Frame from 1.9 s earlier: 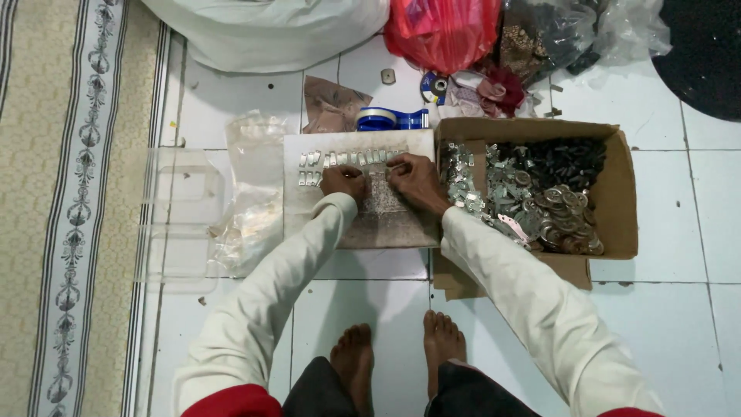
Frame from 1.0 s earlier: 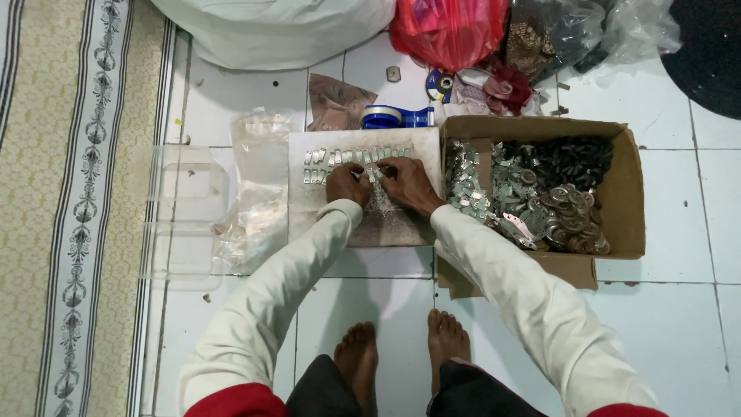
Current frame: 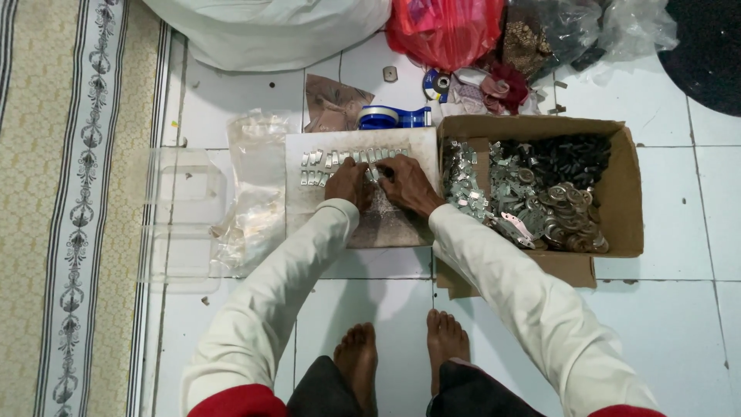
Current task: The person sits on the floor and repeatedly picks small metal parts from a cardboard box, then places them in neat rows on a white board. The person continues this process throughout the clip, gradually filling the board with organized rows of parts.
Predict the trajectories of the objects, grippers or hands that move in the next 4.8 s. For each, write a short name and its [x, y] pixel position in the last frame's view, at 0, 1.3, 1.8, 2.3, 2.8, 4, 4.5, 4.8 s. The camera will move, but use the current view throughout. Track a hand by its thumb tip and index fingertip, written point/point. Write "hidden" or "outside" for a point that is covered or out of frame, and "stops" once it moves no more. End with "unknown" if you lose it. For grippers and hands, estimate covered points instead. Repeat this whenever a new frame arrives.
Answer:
left hand: [369, 196]/[367, 172] [450, 174]/[452, 170] [463, 191]/[459, 197] [464, 186]/[466, 193] [475, 176]/[478, 172] [468, 183]/[469, 169] [471, 177]/[471, 164] [468, 173]/[471, 163]
right hand: [383, 178]/[375, 163] [466, 154]/[465, 147] [483, 185]/[479, 189] [479, 189]/[480, 181] [488, 170]/[491, 166] [491, 175]/[493, 169] [476, 193]/[470, 186] [475, 196]/[475, 185]

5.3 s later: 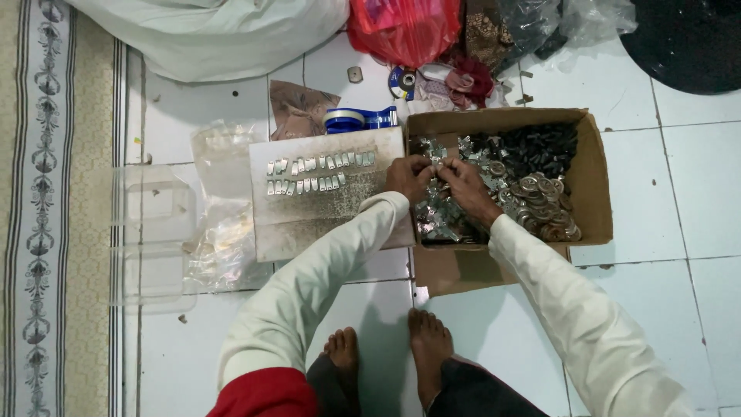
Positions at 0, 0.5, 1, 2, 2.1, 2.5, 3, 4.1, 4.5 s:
small silver metal plate: [431, 169] [360, 180] [349, 177] stops
small silver metal plate: [438, 166] [391, 173] [361, 169] [359, 174] stops
small silver metal plate: hidden hidden hidden hidden hidden hidden hidden [455, 175] [415, 173]
small silver metal plate: hidden hidden hidden hidden hidden hidden hidden [464, 172] [455, 152]
left hand: [434, 170]/[432, 163] [361, 190]/[358, 182] [348, 184]/[346, 178] [352, 186]/[352, 174] [352, 185]/[354, 172] [384, 175]/[385, 168] [437, 189]/[435, 192] [452, 183]/[453, 178] [423, 177]/[423, 173]
right hand: [434, 163]/[432, 168] [386, 182]/[384, 170] [357, 173]/[355, 166] [362, 182]/[351, 166] [363, 181]/[352, 165] [429, 150]/[425, 143] [455, 189]/[458, 179] [462, 172]/[462, 168] [454, 157]/[455, 146]

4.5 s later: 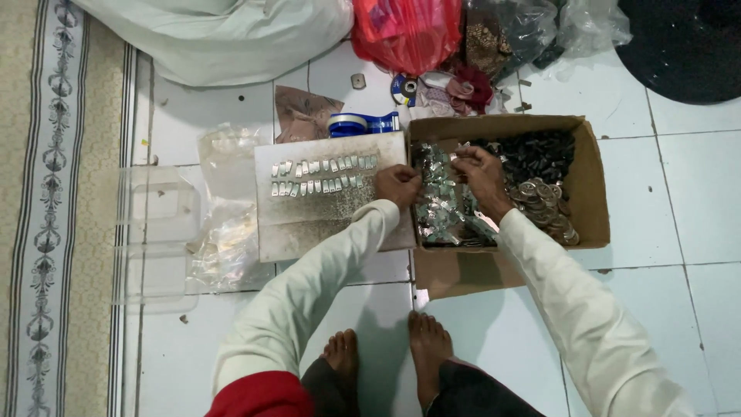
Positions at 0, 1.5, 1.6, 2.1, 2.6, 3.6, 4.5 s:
small silver metal plate: [415, 178] [359, 178] [357, 178] hidden hidden [370, 177] [370, 177]
small silver metal plate: [454, 158] [370, 174] [369, 174] [370, 177] stops
left hand: [423, 181]/[423, 178] [364, 184]/[363, 184] [361, 186]/[358, 172] [367, 187]/[367, 181] [384, 181]/[384, 168] [451, 201]/[448, 207] [449, 195]/[446, 207]
right hand: [453, 162]/[455, 152] [376, 177]/[370, 166] [377, 178]/[370, 166] [380, 180]/[373, 168] [425, 149]/[424, 141] [464, 185]/[468, 192] [393, 171]/[387, 166]

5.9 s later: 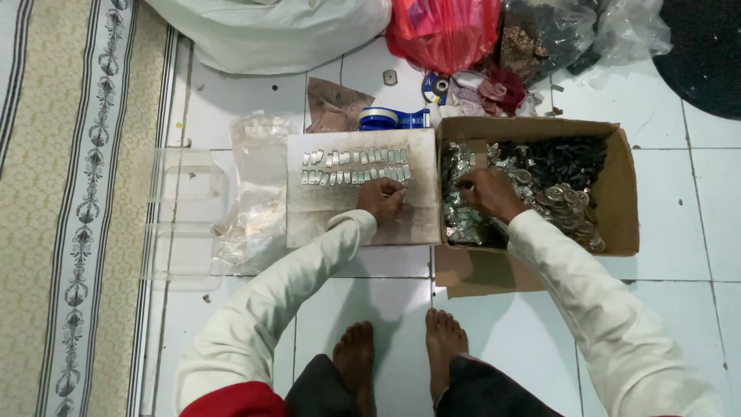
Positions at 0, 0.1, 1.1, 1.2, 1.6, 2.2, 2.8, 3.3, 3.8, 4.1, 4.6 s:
small silver metal plate: [402, 191] [410, 194] [360, 200] [335, 201] [311, 193] stops
small silver metal plate: hidden hidden [415, 174] [385, 180] [328, 187] [317, 188] [317, 193] stops
left hand: [403, 193]/[404, 190] [411, 201]/[413, 195] [361, 202]/[360, 197] [338, 202]/[337, 198] [312, 196]/[309, 191] [311, 194]/[308, 190] [306, 198]/[309, 190] [347, 184]/[346, 178] [479, 195]/[474, 187] [462, 196]/[457, 203] [466, 191]/[463, 200]
right hand: [463, 189]/[458, 184] [463, 210]/[462, 202] [418, 181]/[410, 168] [383, 188]/[379, 175] [323, 196]/[319, 187] [314, 193]/[310, 183] [319, 200]/[311, 186] [384, 158]/[378, 149] [489, 203]/[484, 199] [477, 202]/[475, 198] [484, 211]/[477, 201]

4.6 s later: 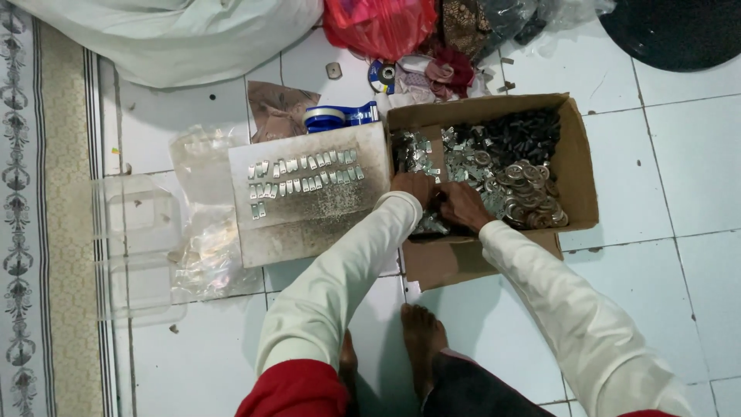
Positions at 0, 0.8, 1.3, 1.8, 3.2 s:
small silver metal plate: hidden [339, 164] [281, 188] [283, 191] [272, 211]
small silver metal plate: hidden [404, 163] [308, 193] [291, 196] [280, 211]
left hand: [423, 186]/[422, 196] [339, 175]/[341, 165] [280, 201]/[281, 195] [284, 203]/[279, 194] [428, 200]/[424, 209]
right hand: [443, 205]/[435, 196] [394, 174]/[395, 158] [296, 209]/[289, 199] [283, 205]/[273, 201] [442, 191]/[442, 198]

